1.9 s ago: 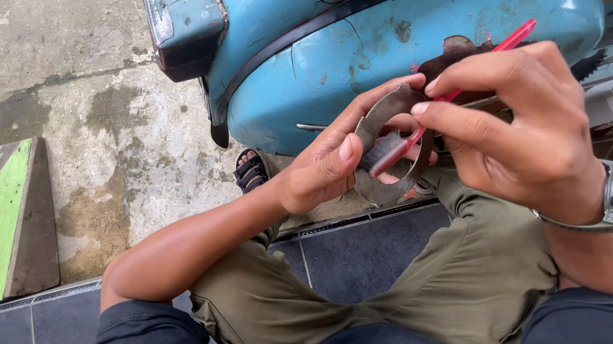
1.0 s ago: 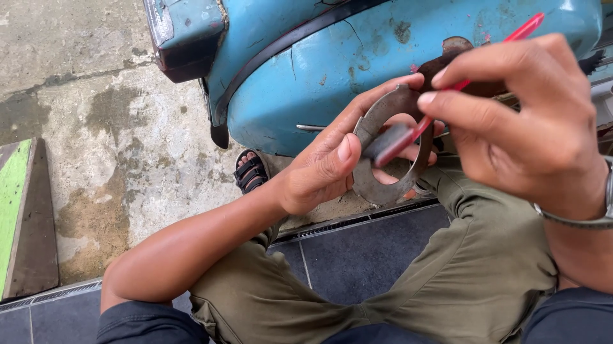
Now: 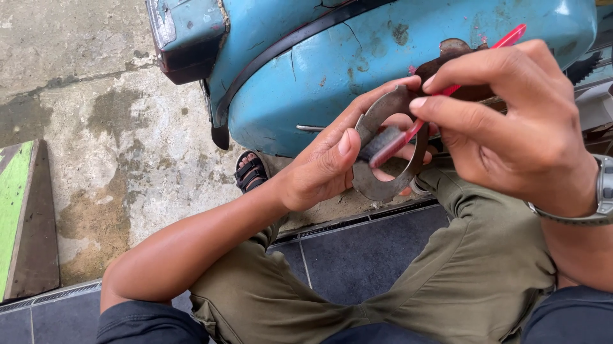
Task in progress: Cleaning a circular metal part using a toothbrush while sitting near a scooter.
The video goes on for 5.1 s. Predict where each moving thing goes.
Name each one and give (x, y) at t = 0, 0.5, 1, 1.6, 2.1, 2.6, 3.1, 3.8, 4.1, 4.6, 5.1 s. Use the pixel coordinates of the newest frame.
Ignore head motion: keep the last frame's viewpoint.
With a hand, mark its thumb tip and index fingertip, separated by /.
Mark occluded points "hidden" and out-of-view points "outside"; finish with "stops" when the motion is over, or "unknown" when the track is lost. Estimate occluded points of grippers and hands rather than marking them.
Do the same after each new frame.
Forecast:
red toothbrush: (444, 96) (446, 90) (450, 93) (449, 93) (454, 82) (443, 97) (450, 88) (444, 100) (446, 96) (450, 95) (456, 89)
left hand: (355, 136)/(413, 82) (348, 132)/(415, 80) (360, 139)/(407, 80) (356, 139)/(410, 78) (353, 141)/(408, 81) (347, 133)/(412, 76) (352, 142)/(407, 83) (351, 143)/(406, 84) (354, 144)/(407, 78) (354, 151)/(406, 84) (356, 155)/(406, 84)
right hand: (436, 90)/(420, 113) (434, 85)/(421, 100) (439, 91)/(416, 101) (441, 89)/(415, 104) (449, 81)/(426, 91) (439, 92)/(412, 103) (444, 87)/(419, 94) (442, 93)/(411, 106) (447, 91)/(414, 102) (444, 94)/(428, 101) (446, 93)/(432, 93)

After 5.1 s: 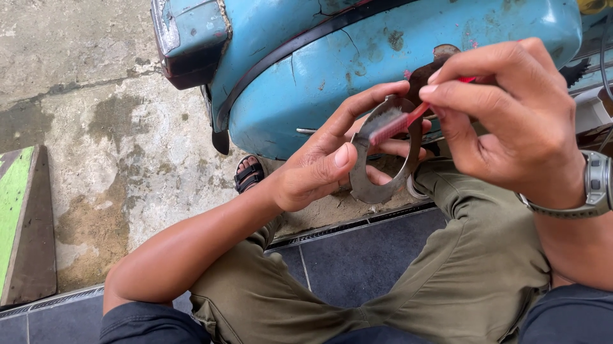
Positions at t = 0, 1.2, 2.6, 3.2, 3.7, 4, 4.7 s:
left hand: (355, 152)/(401, 87) (348, 153)/(400, 88) (351, 160)/(395, 90) (349, 163)/(393, 89) stops

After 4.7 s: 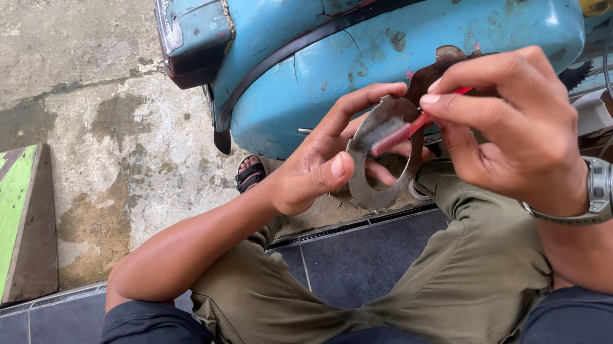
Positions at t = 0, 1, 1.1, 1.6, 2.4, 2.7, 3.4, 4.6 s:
flat metal ring with tabs: (385, 153) (385, 153) (385, 154) (384, 152) (383, 153) (385, 155) (375, 159) (362, 151)
red toothbrush: (449, 99) (444, 104) (451, 95) (450, 97) (445, 98) (444, 103) (446, 90) (466, 74)
left hand: (350, 166)/(395, 90) (350, 163)/(399, 90) (347, 165)/(397, 91) (349, 165)/(396, 91) (348, 162)/(394, 89) (352, 161)/(398, 91) (332, 125)/(405, 104) (317, 106)/(393, 95)
right hand: (441, 99)/(427, 108) (438, 105)/(422, 113) (442, 95)/(426, 104) (442, 98)/(428, 107) (439, 94)/(421, 107) (436, 101)/(421, 112) (431, 101)/(419, 102) (455, 76)/(438, 87)

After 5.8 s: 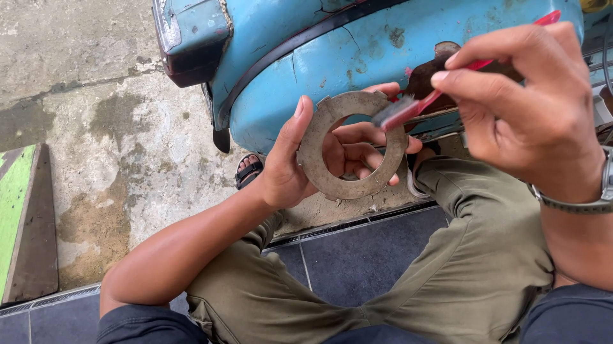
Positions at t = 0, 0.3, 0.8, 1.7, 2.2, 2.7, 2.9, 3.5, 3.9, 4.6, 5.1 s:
flat metal ring with tabs: (352, 145) (352, 145) (350, 144) (349, 143) (348, 143) (346, 141) stops
left hand: (305, 97)/(391, 89) (305, 98)/(392, 87) (303, 98)/(392, 88) (299, 97)/(392, 86) (298, 96)/(389, 84) (297, 99)/(388, 81) (295, 98)/(385, 81) (294, 96)/(381, 80) (294, 95)/(381, 80) (290, 91)/(381, 77) (294, 94)/(382, 80)

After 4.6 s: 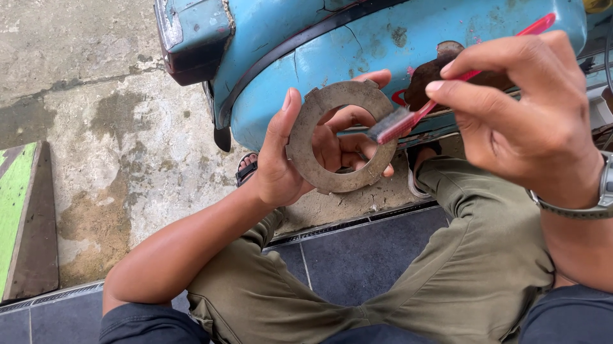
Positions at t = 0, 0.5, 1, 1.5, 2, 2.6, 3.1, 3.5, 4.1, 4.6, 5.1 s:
flat metal ring with tabs: (342, 137) (344, 138) (347, 139) (344, 139) (342, 139) (340, 142) (340, 143) (340, 144) (340, 144) (342, 144) (359, 142)
red toothbrush: (464, 77) (468, 74) (470, 68) (465, 74) (469, 73) (469, 76) (479, 65) (471, 73) (472, 74) (479, 65) (499, 77)
left hand: (292, 90)/(382, 77) (297, 93)/(384, 80) (299, 91)/(385, 81) (295, 88)/(390, 84) (295, 88)/(388, 85) (293, 88)/(387, 87) (295, 91)/(391, 90) (295, 88)/(391, 91) (295, 88)/(391, 92) (296, 89)/(394, 93) (318, 83)/(411, 91)
right hand: (449, 80)/(431, 93) (456, 75)/(437, 86) (457, 74)/(439, 84) (453, 80)/(428, 91) (458, 78)/(433, 91) (453, 82)/(430, 93) (464, 73)/(443, 79) (456, 80)/(432, 90) (455, 81)/(431, 93) (471, 69)/(444, 81) (492, 81)/(463, 87)

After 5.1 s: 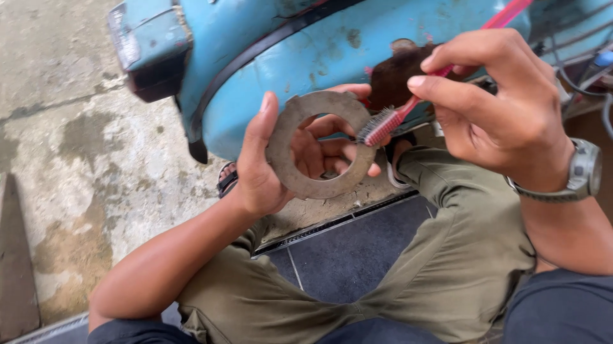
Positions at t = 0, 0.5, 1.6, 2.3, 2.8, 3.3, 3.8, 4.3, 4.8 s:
red toothbrush: (444, 71) (456, 71) (451, 73) (451, 72) (455, 71) (454, 67) (446, 76) (441, 80) (458, 60)
left hand: (272, 92)/(367, 91) (288, 90)/(373, 90) (278, 94)/(362, 89) (279, 93)/(363, 90) (278, 93)/(362, 87) (279, 93)/(364, 88) (279, 94)/(363, 88) (280, 91)/(367, 88) (284, 91)/(371, 85)
right hand: (440, 75)/(414, 83) (450, 84)/(431, 84) (450, 84)/(422, 88) (448, 87)/(421, 87) (447, 85)/(424, 82) (444, 80)/(422, 82) (446, 92)/(417, 91) (433, 95)/(412, 97) (454, 64)/(426, 71)

